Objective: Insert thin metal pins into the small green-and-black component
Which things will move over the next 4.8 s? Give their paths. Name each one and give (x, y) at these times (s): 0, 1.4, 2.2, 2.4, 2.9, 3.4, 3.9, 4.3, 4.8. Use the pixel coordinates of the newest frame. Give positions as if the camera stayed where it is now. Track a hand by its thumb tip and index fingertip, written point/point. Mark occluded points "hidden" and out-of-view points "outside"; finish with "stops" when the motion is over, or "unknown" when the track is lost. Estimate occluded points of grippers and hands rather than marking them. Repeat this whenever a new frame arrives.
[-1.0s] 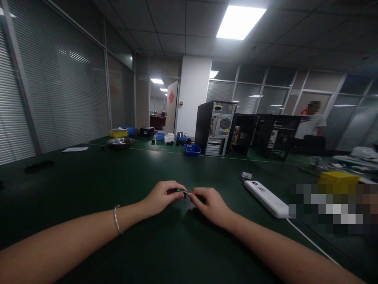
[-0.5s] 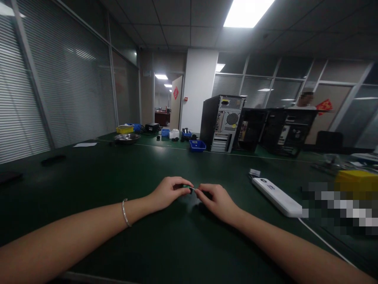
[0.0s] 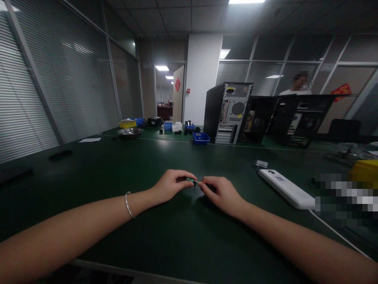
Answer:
right hand: (201, 185)/(201, 192) (200, 185)/(197, 190) (203, 181)/(204, 188) (203, 182)/(204, 188) (201, 183)/(200, 190) (203, 179)/(202, 185) (200, 186)/(196, 184) (199, 193)/(193, 187) (200, 193)/(198, 184)

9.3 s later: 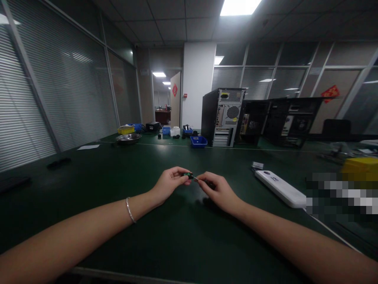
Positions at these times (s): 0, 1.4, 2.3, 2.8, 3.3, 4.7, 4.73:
small green-and-black component: (188, 176) (187, 180) (189, 182) (189, 182) (189, 182) (186, 191) (186, 191)
left hand: (191, 177)/(191, 173) (191, 186)/(194, 179) (191, 185)/(193, 178) (192, 186)/(193, 179) (191, 185)/(193, 178) (189, 191)/(190, 186) (189, 192)/(190, 187)

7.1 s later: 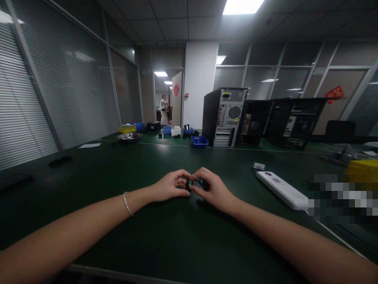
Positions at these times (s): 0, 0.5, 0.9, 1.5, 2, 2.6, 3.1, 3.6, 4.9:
small green-and-black component: (189, 185) (190, 186) (190, 181) (191, 179) (185, 175) (186, 179) stops
left hand: (189, 196)/(195, 180) (190, 186)/(193, 177) (190, 181)/(194, 175) (193, 182)/(198, 175) (187, 172)/(192, 170) (189, 182)/(193, 178) stops
right hand: (194, 188)/(192, 183) (194, 188)/(191, 184) (194, 186)/(192, 181) (192, 188)/(188, 183) (194, 189)/(186, 173) (199, 185)/(192, 179) (199, 186)/(189, 179) (198, 185)/(189, 177) (199, 186)/(190, 180)

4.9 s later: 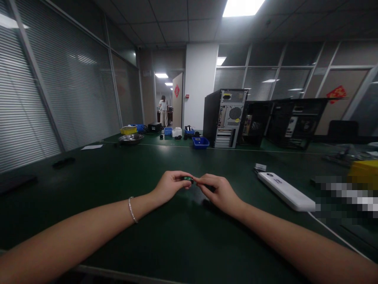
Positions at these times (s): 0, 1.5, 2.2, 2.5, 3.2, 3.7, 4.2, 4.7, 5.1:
left hand: (192, 184)/(195, 178) (192, 181)/(194, 174) (190, 181)/(194, 174) (191, 182)/(196, 176) (189, 179)/(191, 171) (192, 179)/(189, 174) (193, 184)/(196, 177) stops

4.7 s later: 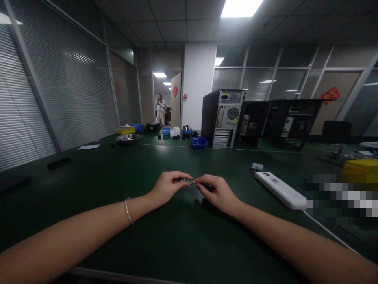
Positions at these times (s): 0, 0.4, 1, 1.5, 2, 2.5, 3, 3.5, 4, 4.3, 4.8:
small green-and-black component: (188, 181) (188, 183) (189, 183) (189, 182) (188, 182) (187, 192) (184, 193) (184, 185) (186, 182) stops
small screwdriver with dark green handle: (203, 185) (203, 186) (203, 185) (203, 186) (203, 186) (203, 183) (202, 186) (199, 189) (203, 195) (204, 198) (204, 189)
left hand: (190, 184)/(193, 179) (190, 185)/(193, 179) (190, 184)/(193, 178) (190, 186)/(194, 180) (190, 184)/(193, 178) (191, 190)/(196, 195) (192, 205)/(187, 192) (187, 194)/(190, 182) (188, 192)/(190, 177) stops
right hand: (199, 186)/(193, 184) (198, 187)/(193, 186) (198, 186)/(193, 186) (197, 187)/(193, 188) (196, 186)/(192, 188) (198, 183)/(194, 184) (196, 195)/(192, 188) (196, 193)/(193, 191) (201, 211)/(196, 200) (202, 212)/(197, 204) (201, 202)/(196, 195)

